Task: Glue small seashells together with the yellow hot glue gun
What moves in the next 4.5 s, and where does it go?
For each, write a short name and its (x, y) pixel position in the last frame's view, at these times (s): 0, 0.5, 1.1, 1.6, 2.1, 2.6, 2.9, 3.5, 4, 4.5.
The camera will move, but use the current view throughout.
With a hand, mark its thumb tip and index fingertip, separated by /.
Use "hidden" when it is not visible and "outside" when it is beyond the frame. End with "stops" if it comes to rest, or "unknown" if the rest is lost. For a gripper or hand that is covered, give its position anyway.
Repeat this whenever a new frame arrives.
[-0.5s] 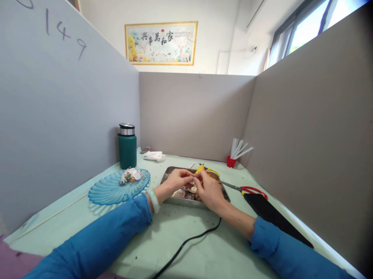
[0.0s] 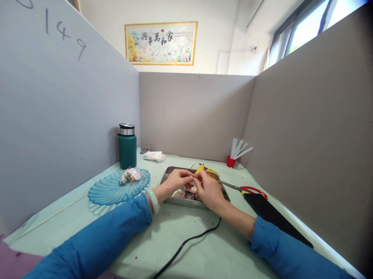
left hand: (195, 180)/(196, 179) (195, 179)/(195, 179) (196, 180)/(195, 179) (196, 179)/(195, 179) (196, 179)/(195, 178) (196, 179)/(194, 178) (195, 180)/(194, 179) (196, 178)/(194, 178) (195, 178)/(194, 177) (189, 172)/(187, 170)

